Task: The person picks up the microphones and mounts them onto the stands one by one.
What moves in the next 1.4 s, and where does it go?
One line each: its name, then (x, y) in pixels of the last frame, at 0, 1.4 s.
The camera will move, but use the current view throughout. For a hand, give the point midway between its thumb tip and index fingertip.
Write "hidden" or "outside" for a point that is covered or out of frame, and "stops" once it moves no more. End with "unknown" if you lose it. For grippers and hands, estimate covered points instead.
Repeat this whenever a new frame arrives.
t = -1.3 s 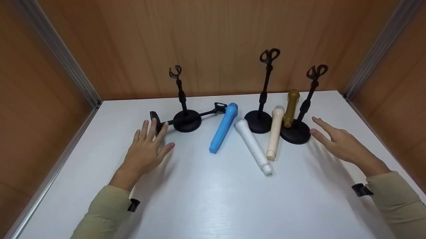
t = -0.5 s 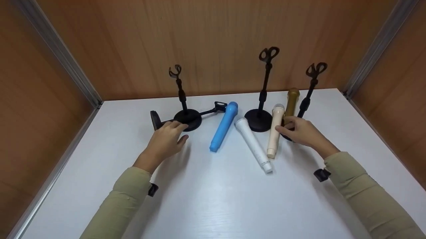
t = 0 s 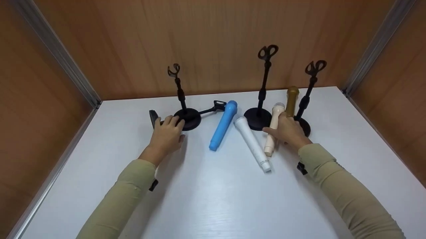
cream microphone: (274, 128) (271, 108)
right hand: (270, 123) (268, 106)

